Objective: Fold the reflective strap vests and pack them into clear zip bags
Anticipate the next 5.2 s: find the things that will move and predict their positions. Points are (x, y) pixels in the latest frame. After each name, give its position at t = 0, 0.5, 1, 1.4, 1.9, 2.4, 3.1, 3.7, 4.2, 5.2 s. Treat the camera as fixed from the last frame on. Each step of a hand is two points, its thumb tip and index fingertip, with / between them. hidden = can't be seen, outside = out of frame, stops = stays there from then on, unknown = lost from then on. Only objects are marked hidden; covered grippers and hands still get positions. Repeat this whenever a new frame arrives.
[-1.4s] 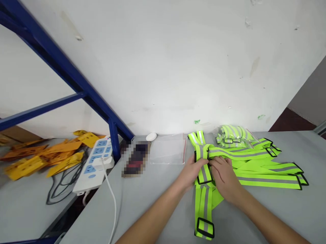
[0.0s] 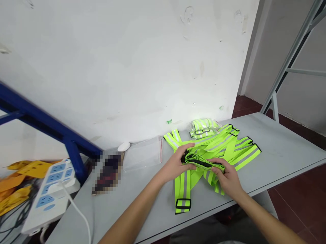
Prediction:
neon yellow reflective strap vest: (205, 161) (220, 157) (225, 142) (215, 155) (200, 147) (197, 152) (201, 155) (201, 154) (208, 147) (205, 151)
left hand: (197, 165)/(196, 151) (217, 148)/(216, 148) unknown
right hand: (213, 166)/(209, 162) (217, 154)/(219, 154) (222, 124)/(219, 126) (232, 119)/(234, 122) (230, 134)/(234, 138) (227, 138)/(232, 142) (228, 138)/(232, 142) (231, 137)/(237, 140) (232, 137)/(231, 133) (224, 144)/(232, 141)

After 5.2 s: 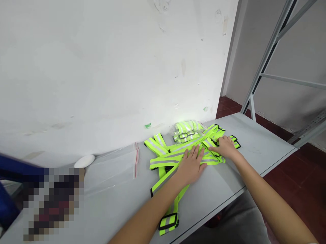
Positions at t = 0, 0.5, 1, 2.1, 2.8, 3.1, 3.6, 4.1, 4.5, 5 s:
neon yellow reflective strap vest: (191, 156) (185, 157) (188, 159) (185, 160) (183, 164) (182, 165) (180, 162) (182, 160) (183, 156) (179, 153)
left hand: (206, 163)/(204, 149) (205, 165)/(203, 150) (192, 151)/(195, 145) (187, 148)/(190, 148) (181, 156)/(181, 145) (186, 185)/(181, 151) (183, 173)/(180, 152) (184, 167)/(180, 150) (177, 164)/(168, 148) (167, 167)/(172, 160)
right hand: (210, 147)/(217, 143) (204, 150)/(203, 148) (206, 164)/(200, 167) (196, 157)/(195, 152) (182, 170)/(190, 153) (181, 172)/(189, 161) (177, 168)/(185, 158) (179, 167)/(185, 155) (184, 163)/(186, 149) (183, 157)/(182, 142)

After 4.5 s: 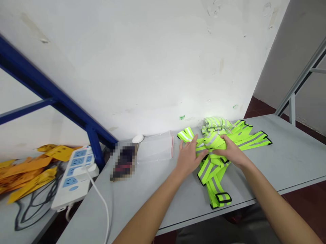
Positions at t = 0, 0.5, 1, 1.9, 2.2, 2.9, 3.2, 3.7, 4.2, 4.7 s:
neon yellow reflective strap vest: (212, 144) (211, 141) (196, 134) (195, 131) (201, 132) (208, 131) (201, 135) (198, 136) (197, 135) (201, 138)
left hand: (207, 151)/(200, 136) (202, 149)/(204, 146) (195, 140)/(194, 140) (196, 148)/(194, 130) (198, 144)/(190, 128) (190, 136)/(204, 139) (183, 137)/(192, 135) (198, 142)/(193, 130) (203, 148)/(197, 133) (201, 143)/(199, 137)
right hand: (214, 151)/(215, 140) (215, 145)/(213, 132) (203, 140)/(199, 124) (195, 137)/(198, 122) (202, 130)/(203, 121) (213, 123)/(210, 121) (205, 132)/(204, 127) (198, 137)/(199, 133) (197, 136)/(196, 131) (201, 138)/(199, 128)

